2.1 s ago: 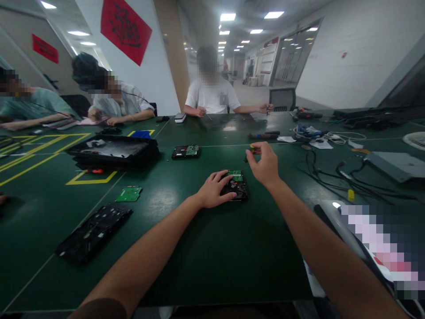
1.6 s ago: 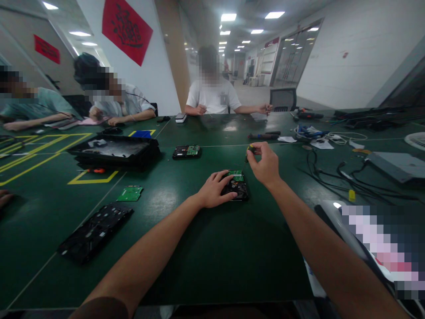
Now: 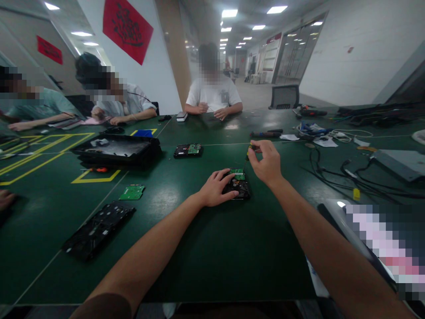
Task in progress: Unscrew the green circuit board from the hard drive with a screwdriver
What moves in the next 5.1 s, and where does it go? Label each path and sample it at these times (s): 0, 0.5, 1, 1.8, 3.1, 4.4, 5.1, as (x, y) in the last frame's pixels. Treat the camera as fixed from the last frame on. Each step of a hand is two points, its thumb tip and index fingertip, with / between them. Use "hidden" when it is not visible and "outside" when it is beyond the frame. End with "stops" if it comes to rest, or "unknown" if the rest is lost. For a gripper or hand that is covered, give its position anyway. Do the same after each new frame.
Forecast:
right hand: (251, 150)/(251, 143) (251, 149)/(252, 143) (250, 149)/(252, 145) (252, 150)/(254, 144) (251, 150)/(252, 144) (252, 145)/(248, 146) (248, 149)/(245, 152)

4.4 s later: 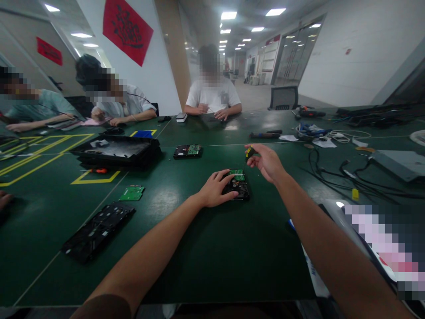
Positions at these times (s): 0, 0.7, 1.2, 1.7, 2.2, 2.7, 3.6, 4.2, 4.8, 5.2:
right hand: (252, 145)/(247, 147) (248, 150)/(245, 153) (246, 151)/(245, 155) (248, 147)/(243, 149) (252, 145)/(248, 150) (250, 145)/(250, 151) (249, 146)/(252, 151) (249, 144)/(249, 150) (249, 145)/(243, 148) (250, 148)/(250, 150)

